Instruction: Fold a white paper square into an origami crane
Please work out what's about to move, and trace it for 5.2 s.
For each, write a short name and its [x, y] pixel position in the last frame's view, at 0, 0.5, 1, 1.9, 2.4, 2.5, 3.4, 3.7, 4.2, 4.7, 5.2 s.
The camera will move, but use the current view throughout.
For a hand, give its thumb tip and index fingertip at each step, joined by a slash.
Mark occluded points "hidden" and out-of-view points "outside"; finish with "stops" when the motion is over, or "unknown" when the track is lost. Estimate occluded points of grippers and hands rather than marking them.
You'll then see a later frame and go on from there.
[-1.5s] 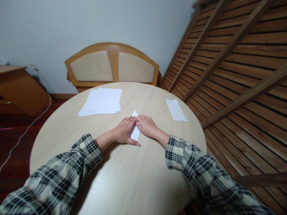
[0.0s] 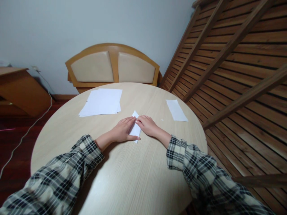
right hand: [137, 121]/[137, 123] [137, 122]/[139, 124] [137, 122]/[139, 124] [138, 121]/[142, 121] [136, 134]/[143, 125] [136, 133]/[143, 124] [143, 120]/[145, 120] [145, 117]/[146, 119] [141, 119]/[145, 119] [139, 121]/[145, 120] [142, 122]/[141, 122]

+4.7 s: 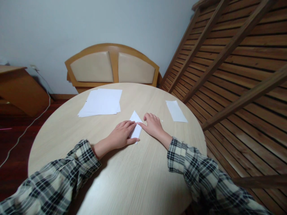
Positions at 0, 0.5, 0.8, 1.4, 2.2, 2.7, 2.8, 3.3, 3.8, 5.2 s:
left hand: [139, 140]/[138, 125] [140, 140]/[137, 125] [137, 138]/[135, 125] [125, 138]/[132, 127] [127, 130]/[130, 131] [130, 125]/[127, 128] [130, 125]/[127, 128] [130, 126]/[127, 127] stops
right hand: [139, 121]/[144, 120] [141, 123]/[140, 123] [140, 128]/[137, 128] [139, 129]/[136, 126] [138, 130]/[135, 128] [138, 130]/[134, 128] [137, 130]/[134, 128] [137, 130]/[133, 130] [139, 128]/[132, 128] [137, 132]/[134, 130]

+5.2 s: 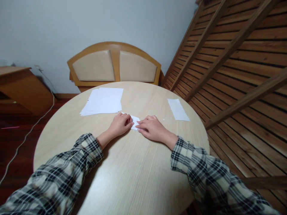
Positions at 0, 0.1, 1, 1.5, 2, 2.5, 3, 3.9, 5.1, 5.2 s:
left hand: [133, 123]/[130, 124] [132, 123]/[130, 124] [131, 125]/[131, 123] [130, 124]/[132, 123] [136, 127]/[132, 123] stops
right hand: [138, 130]/[135, 129] [139, 130]/[135, 129] [139, 130]/[136, 129] [139, 129]/[136, 128] [143, 128]/[140, 127] [142, 128]/[143, 132] [143, 130]/[144, 133] [144, 127]/[139, 129] [143, 132]/[138, 128] [143, 132]/[137, 128]

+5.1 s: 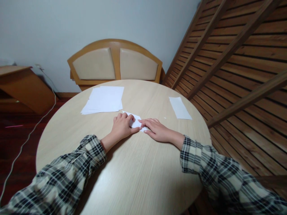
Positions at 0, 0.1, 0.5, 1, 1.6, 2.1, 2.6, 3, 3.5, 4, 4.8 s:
right hand: [144, 131]/[139, 127] [145, 131]/[139, 127] [150, 133]/[140, 122] [156, 138]/[145, 134] [150, 134]/[150, 134] [151, 135]/[150, 135] [151, 134]/[151, 134] [151, 135]/[150, 134] [154, 134]/[151, 134] [155, 136]/[146, 134] [152, 138]/[146, 135]

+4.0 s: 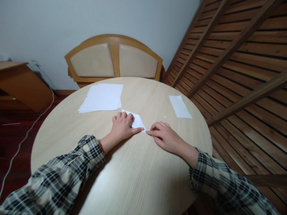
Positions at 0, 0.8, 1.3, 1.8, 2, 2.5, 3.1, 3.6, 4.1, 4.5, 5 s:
left hand: [142, 129]/[132, 121] [141, 130]/[132, 120] [141, 129]/[132, 121] [142, 130]/[132, 120] [140, 129]/[132, 120] [139, 128]/[132, 120] [136, 127]/[131, 121] [130, 122]/[132, 121] [123, 119]/[128, 117] [132, 122]/[128, 117] [130, 122]/[131, 116]
right hand: [154, 135]/[145, 134] [151, 138]/[145, 135] [152, 139]/[147, 136] [151, 138]/[144, 134] [151, 137]/[144, 135] [150, 138]/[142, 133] [150, 136]/[140, 134] [151, 136]/[141, 134] [152, 136]/[141, 133] [149, 136]/[140, 134] [140, 119]/[136, 115]

